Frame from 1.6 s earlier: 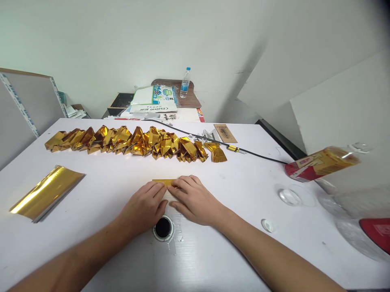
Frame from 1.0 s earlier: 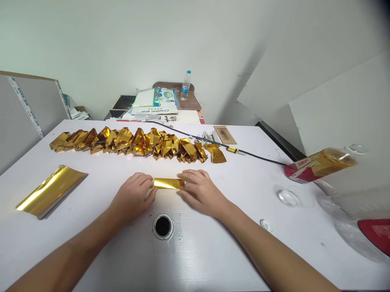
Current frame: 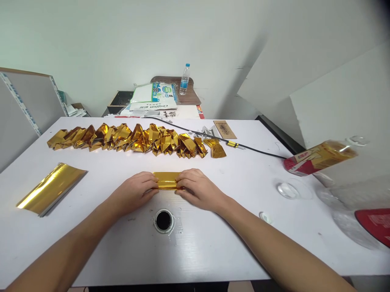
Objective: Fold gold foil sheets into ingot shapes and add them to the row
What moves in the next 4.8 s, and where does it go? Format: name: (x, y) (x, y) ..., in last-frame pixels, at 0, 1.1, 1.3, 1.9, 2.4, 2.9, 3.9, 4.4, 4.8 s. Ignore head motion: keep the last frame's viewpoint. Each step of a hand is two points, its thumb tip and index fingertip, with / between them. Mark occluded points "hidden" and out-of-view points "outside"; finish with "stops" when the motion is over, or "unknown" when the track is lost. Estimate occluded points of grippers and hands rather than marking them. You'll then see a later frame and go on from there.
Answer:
left hand: (156, 189)/(159, 191) (157, 181)/(154, 185) (156, 181)/(154, 185) (156, 188)/(168, 190) (143, 190)/(157, 189) (164, 194)/(169, 190) (154, 183)/(155, 171) (149, 189)/(158, 191) (157, 193)/(157, 192)
right hand: (177, 192)/(176, 190) (178, 182)/(177, 186) (178, 182)/(176, 185) (176, 187)/(164, 189) (183, 188)/(177, 189) (183, 189)/(178, 190) (180, 184)/(171, 171) (179, 184)/(178, 168) (181, 181)/(176, 177)

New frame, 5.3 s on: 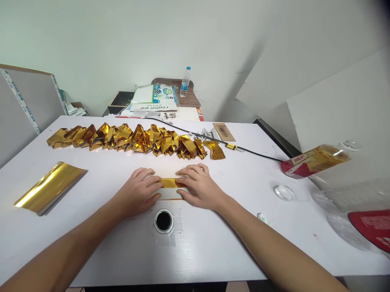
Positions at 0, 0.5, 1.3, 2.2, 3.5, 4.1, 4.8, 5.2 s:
left hand: (159, 192)/(165, 187) (158, 192)/(165, 188) (158, 193)/(164, 185) (160, 198)/(165, 186) (165, 195)/(171, 191) (167, 192)/(169, 190) (168, 193)/(166, 197) (165, 191)/(165, 195)
right hand: (179, 189)/(175, 183) (180, 185)/(173, 184) (175, 189)/(169, 187) (176, 193)/(167, 185) (178, 192)/(171, 186) (174, 194)/(171, 189) (173, 195)/(173, 193) (174, 190)/(175, 193)

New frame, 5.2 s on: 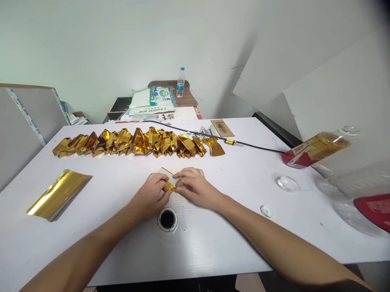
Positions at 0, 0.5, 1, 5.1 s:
left hand: (167, 191)/(167, 194) (170, 190)/(172, 192) (170, 193)/(176, 197) (180, 199)/(174, 180)
right hand: (175, 189)/(177, 192) (174, 188)/(180, 191) (176, 194)/(172, 190) (200, 158)/(195, 158)

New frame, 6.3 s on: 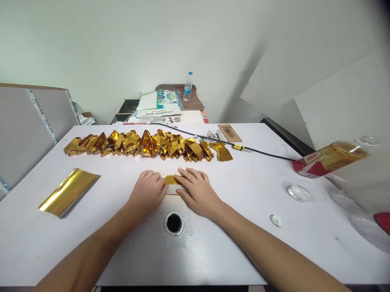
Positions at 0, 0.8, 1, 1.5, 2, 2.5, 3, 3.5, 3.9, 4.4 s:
gold foil sheet with white backing: (172, 183) (175, 186) (175, 188) (180, 195) (178, 196) (178, 196) (180, 196) (179, 197) stops
left hand: (166, 185)/(163, 189) (166, 189)/(175, 176) (171, 185)/(177, 176) (182, 183)/(180, 182) (179, 178)/(178, 179) (183, 185)/(180, 183) (182, 183)/(181, 181) (183, 184)/(180, 183) (183, 183)/(181, 179) (185, 183)/(182, 179)
right hand: (177, 190)/(172, 178) (181, 184)/(179, 178) (183, 185)/(180, 179) (184, 180)/(189, 181) (186, 182)/(181, 182) (186, 183)/(179, 180) (186, 180)/(181, 178) (185, 181)/(180, 179) (185, 182)/(182, 179) (189, 180)/(185, 179)

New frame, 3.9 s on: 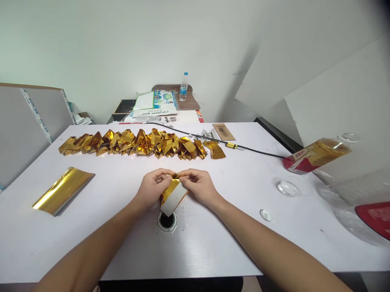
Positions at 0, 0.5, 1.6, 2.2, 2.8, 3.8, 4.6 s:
gold foil sheet with white backing: (173, 195) (174, 195) (174, 199) (173, 199) (172, 200) (183, 185) (170, 193)
left hand: (176, 180)/(174, 176) (177, 179)/(175, 177) (179, 186)/(175, 181) (178, 185)/(174, 183) (178, 186)/(174, 185) (153, 168)/(149, 174) (172, 183)/(168, 185)
right hand: (178, 179)/(175, 177) (182, 177)/(178, 176) (177, 181)/(176, 186) (176, 181)/(175, 186) (176, 182)/(176, 187) (187, 169)/(193, 180) (173, 183)/(172, 183)

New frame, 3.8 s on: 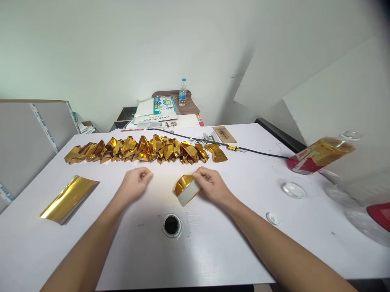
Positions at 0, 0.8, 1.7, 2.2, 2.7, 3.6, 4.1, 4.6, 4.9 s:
gold foil sheet with white backing: (186, 189) (173, 198) (174, 189) (169, 189) (172, 185) (171, 183) stops
left hand: (156, 174)/(152, 179) (176, 187)/(171, 190) (167, 181)/(167, 184) (159, 190)/(166, 191) (165, 193)/(172, 189) (164, 186)/(164, 190) (165, 185)/(162, 189) (162, 187)/(169, 188) (157, 195)/(171, 191)
right hand: (190, 173)/(196, 184) (176, 187)/(175, 188) (179, 182)/(179, 184) (180, 189)/(173, 188) (178, 194)/(175, 186) (178, 186)/(179, 188) (179, 184)/(180, 187) (180, 185)/(173, 187) (181, 190)/(170, 190)

